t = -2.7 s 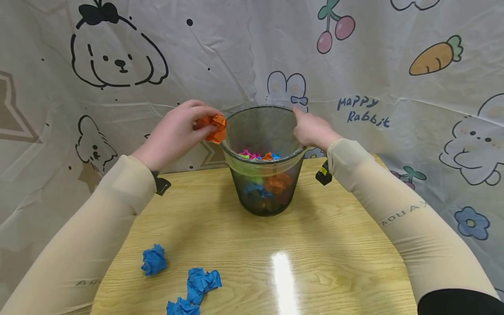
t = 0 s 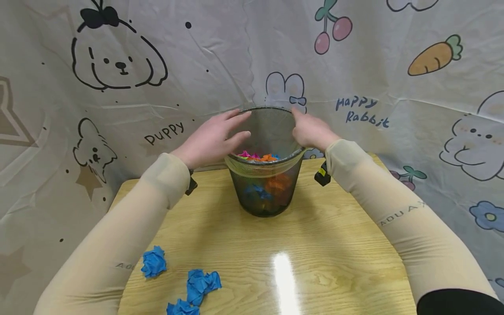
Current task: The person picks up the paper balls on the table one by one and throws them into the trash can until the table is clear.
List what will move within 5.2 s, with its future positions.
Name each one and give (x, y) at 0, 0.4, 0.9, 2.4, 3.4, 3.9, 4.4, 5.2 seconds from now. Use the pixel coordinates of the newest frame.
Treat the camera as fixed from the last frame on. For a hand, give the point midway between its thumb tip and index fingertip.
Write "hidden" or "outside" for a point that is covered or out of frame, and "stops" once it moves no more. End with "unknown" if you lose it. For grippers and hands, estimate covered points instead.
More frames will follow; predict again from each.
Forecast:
blue paper ball: (154, 262) (154, 262) (154, 262) (154, 262) (160, 260) (168, 247) (175, 222) (191, 160)
left hand: (246, 125) (233, 126) (221, 133) (180, 217) (170, 249) (173, 245) (181, 219) (194, 159)

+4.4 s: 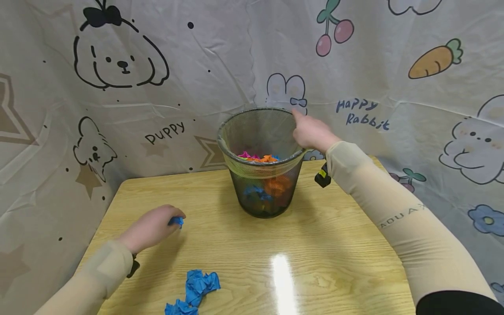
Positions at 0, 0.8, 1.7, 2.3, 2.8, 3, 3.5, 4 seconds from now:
blue paper ball: (176, 221) (193, 160) (228, 124) (248, 132) (250, 135) (241, 155) stops
left hand: (181, 219) (195, 159) (232, 124) (251, 132) (254, 133) (255, 130) (251, 126) (235, 125)

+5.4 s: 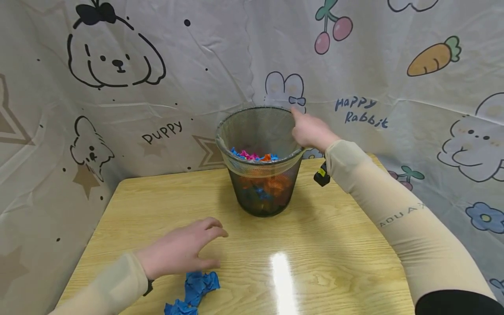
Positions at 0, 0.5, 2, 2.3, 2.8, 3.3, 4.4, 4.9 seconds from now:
blue paper ball: (201, 284) (206, 283) (225, 257) (236, 239) (259, 212) (267, 192) (246, 131) (249, 134)
left hand: (222, 246) (213, 277) (226, 256) (237, 240) (257, 213) (265, 193) (249, 131) (250, 135)

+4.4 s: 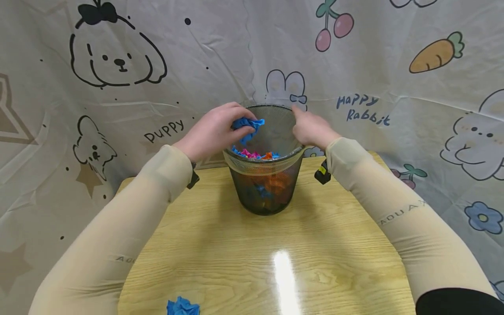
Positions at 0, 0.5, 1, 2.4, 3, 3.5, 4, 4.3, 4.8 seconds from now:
blue paper ball: (247, 129) (250, 132) (251, 132) (265, 146) stops
blue paper ball: (183, 307) (183, 307) (183, 307) (183, 307) (183, 307) (183, 307) (183, 307) (185, 313) (188, 294)
left hand: (249, 129) (251, 133) (254, 128) (269, 177) (245, 230) (232, 255) (203, 298) (193, 305) (188, 288)

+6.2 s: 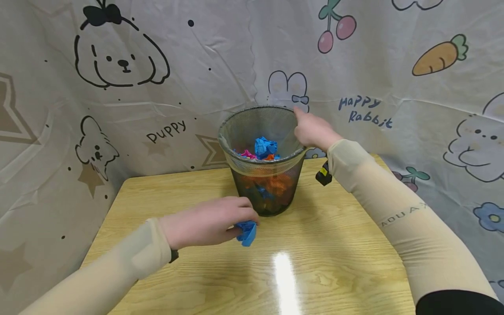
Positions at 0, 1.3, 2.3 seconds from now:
blue paper ball: (246, 232) (240, 134) (256, 147)
left hand: (246, 227) (240, 134) (251, 124)

